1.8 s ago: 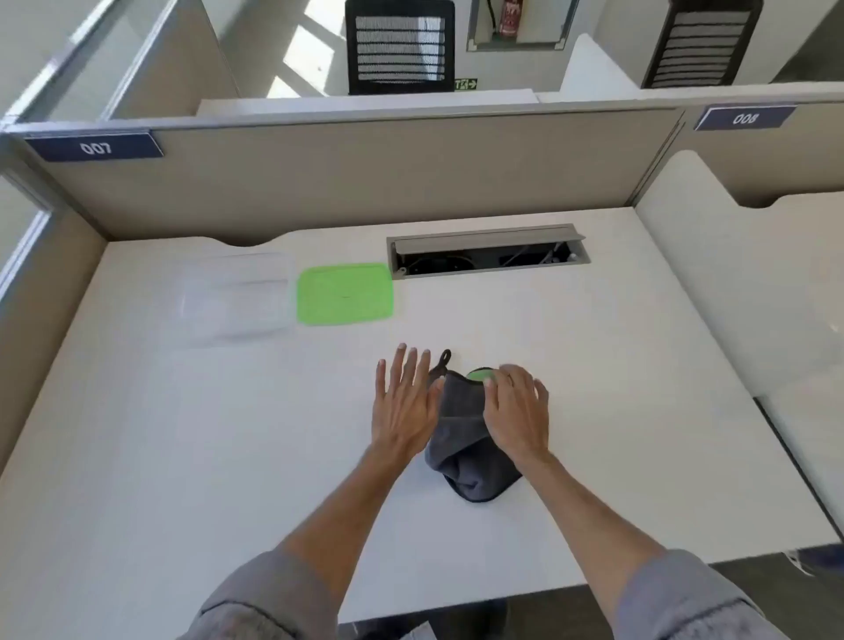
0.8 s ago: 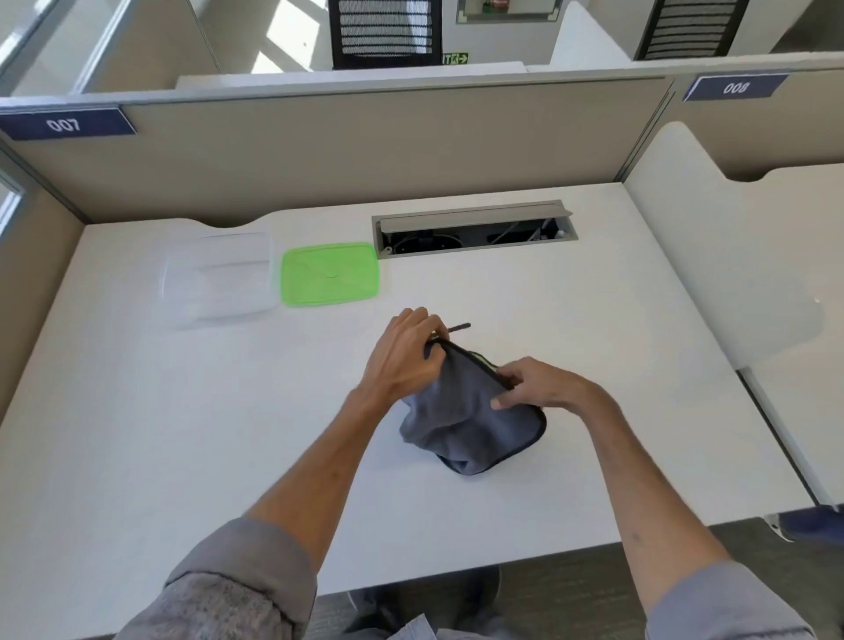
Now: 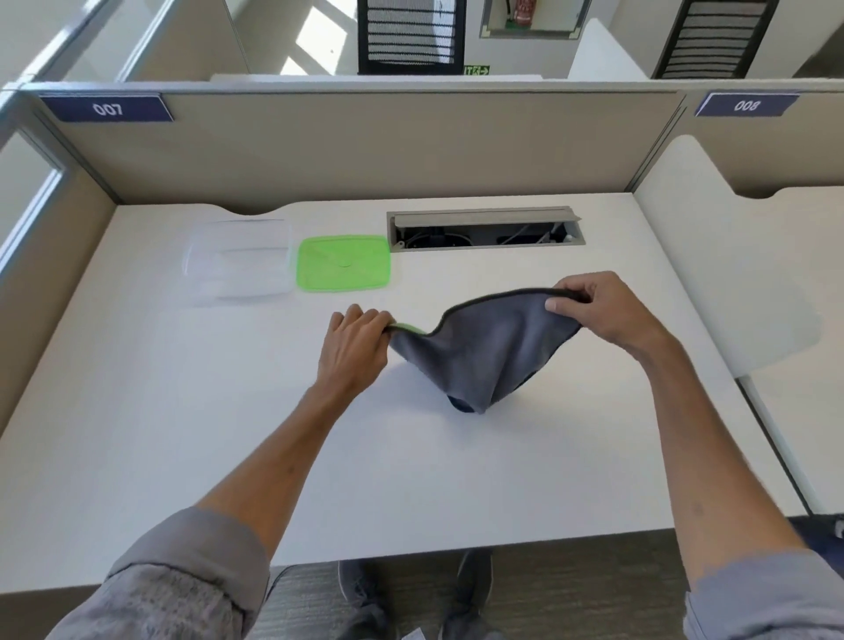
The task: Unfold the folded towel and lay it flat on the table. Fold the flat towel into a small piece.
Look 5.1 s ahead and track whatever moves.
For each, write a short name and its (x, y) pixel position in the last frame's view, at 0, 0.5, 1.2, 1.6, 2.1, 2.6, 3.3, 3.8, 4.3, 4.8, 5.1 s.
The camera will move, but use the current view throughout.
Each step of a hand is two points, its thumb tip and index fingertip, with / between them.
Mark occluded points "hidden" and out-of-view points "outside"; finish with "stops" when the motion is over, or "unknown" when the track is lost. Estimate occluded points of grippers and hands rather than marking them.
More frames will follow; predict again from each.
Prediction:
green and gray towel: (488, 346) (484, 240) (469, 385) (478, 403) (480, 414) (467, 413) (463, 401) (463, 401) (463, 390) (467, 374) (462, 362)
left hand: (378, 330)/(384, 332) (349, 194)/(365, 181) (385, 468)/(386, 460) (395, 496)/(396, 494) (401, 454)/(396, 453) (378, 357)/(372, 333) (403, 401)/(404, 368) (403, 506)/(399, 483) (387, 472)/(404, 453) (382, 380)/(390, 364) (378, 345)/(386, 332)
right hand: (551, 305)/(552, 314) (603, 172)/(594, 165) (541, 457)/(527, 452) (568, 476)/(559, 471) (407, 350)/(403, 345) (459, 376)/(452, 354) (483, 396)/(487, 363) (547, 506)/(547, 481) (559, 464)/(555, 458) (560, 365)/(550, 357) (547, 329)/(541, 325)

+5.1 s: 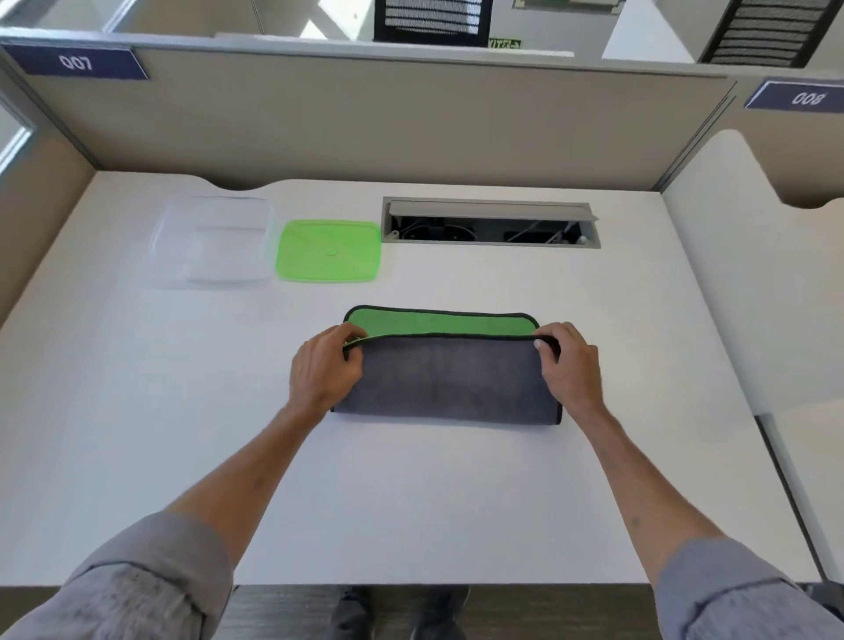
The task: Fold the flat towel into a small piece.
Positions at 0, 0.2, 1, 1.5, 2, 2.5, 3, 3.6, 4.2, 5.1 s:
green and gray towel: (446, 372) (444, 365) (445, 358) (442, 357) (442, 357) (442, 357) (428, 352) (392, 345) (380, 347) (388, 352)
left hand: (351, 349)/(362, 334) (354, 331)/(359, 323) (352, 308)/(350, 310) (385, 342)/(383, 314) (388, 368)/(381, 333) (403, 363)/(394, 329) (418, 365)/(421, 347) (345, 352)/(348, 320) (365, 354)/(367, 321) (382, 323)/(388, 299)
right hand: (543, 345)/(537, 340) (537, 333)/(532, 330) (530, 319)/(524, 316) (493, 343)/(499, 322) (495, 364)/(499, 331) (538, 375)/(559, 384) (480, 356)/(493, 357) (390, 405)/(392, 358) (389, 366)/(408, 337) (395, 406)/(389, 379)

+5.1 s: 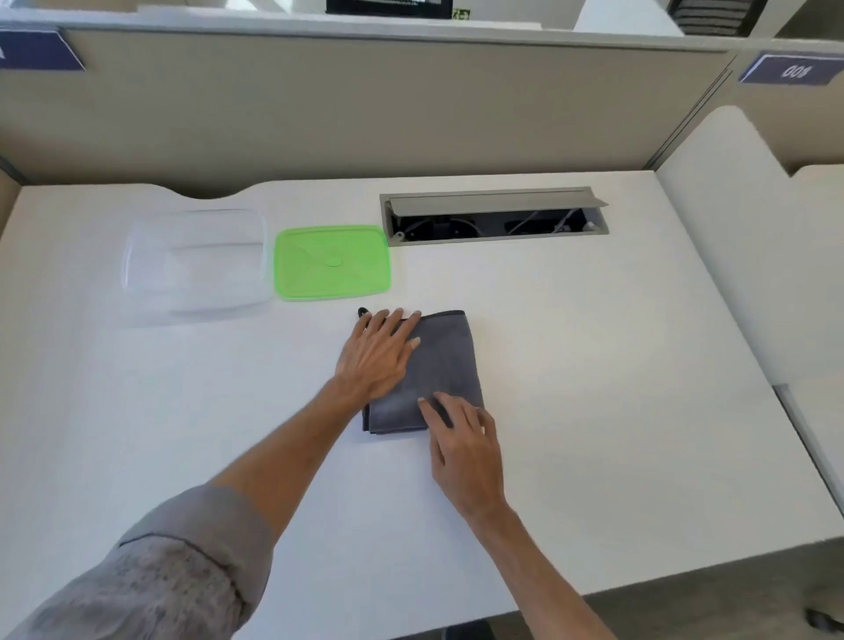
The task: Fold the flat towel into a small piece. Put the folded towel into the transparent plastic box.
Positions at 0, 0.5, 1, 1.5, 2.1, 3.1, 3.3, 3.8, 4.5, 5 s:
green and gray towel: (425, 371) (437, 378) (440, 379) (439, 381) (344, 333) (193, 224) (195, 235) (188, 242) (196, 265) (195, 261)
left hand: (413, 340)/(412, 311) (390, 389)/(374, 386) (401, 356)/(377, 351) (399, 364)/(382, 361) (281, 305)/(291, 306) (138, 230)/(137, 215) (139, 244)/(138, 237) (124, 221)/(107, 218) (150, 251)/(164, 239) (144, 247)/(154, 229)
right hand: (442, 430)/(431, 401) (513, 389)/(475, 371) (474, 366)/(491, 379) (473, 367)/(485, 369) (389, 308)/(400, 315) (250, 220)/(250, 208) (254, 229)/(254, 223) (247, 241)/(263, 221) (256, 258)/(227, 238) (253, 247)/(244, 243)

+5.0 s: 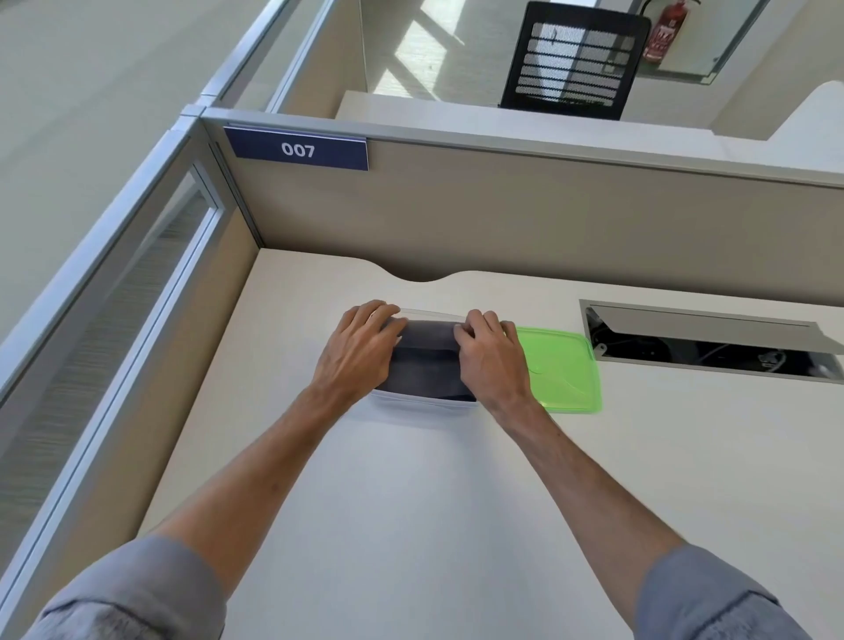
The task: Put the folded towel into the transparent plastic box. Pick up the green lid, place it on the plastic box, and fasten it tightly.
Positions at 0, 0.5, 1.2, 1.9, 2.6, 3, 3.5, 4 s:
green plastic lid: (547, 369) (547, 369) (544, 385) (589, 437) (455, 371) (424, 351) stops
left hand: (385, 338)/(396, 322) (378, 346)/(391, 319) (497, 425)/(514, 410) (523, 424)/(531, 418) (397, 333)/(394, 320) (376, 334)/(362, 304) (380, 335)/(362, 309) (376, 305)/(370, 309)
right hand: (480, 351)/(469, 344) (493, 351)/(479, 324) (548, 439)/(537, 429) (636, 448)/(635, 415) (530, 367)/(527, 358) (481, 343)/(482, 348) (482, 344)/(493, 344) (488, 333)/(493, 334)

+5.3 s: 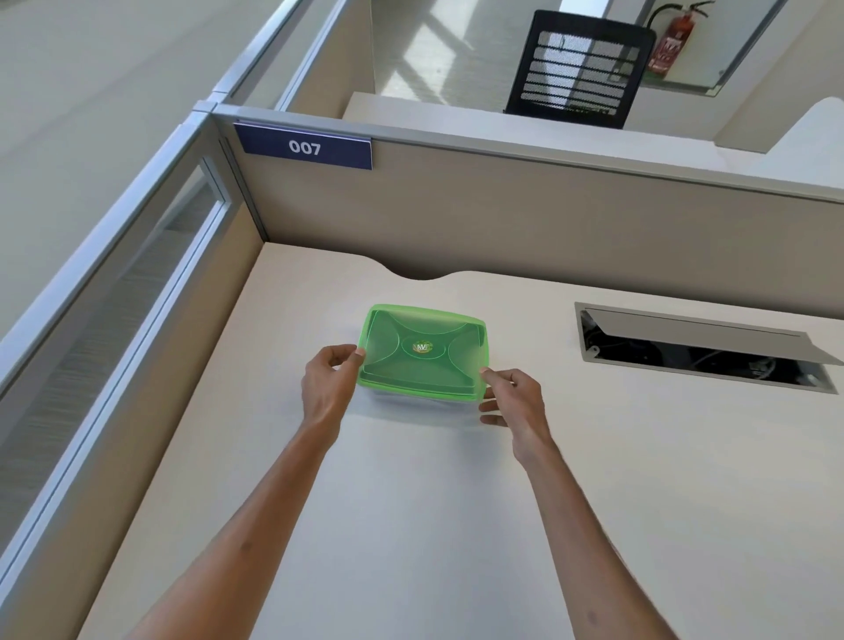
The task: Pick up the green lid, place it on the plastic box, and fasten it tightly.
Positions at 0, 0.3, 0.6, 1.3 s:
left hand: (358, 350)/(356, 353) (353, 361)/(348, 375) stops
right hand: (484, 373)/(487, 386) (477, 381)/(480, 396) (481, 381)/(480, 393) (474, 388)/(471, 418)

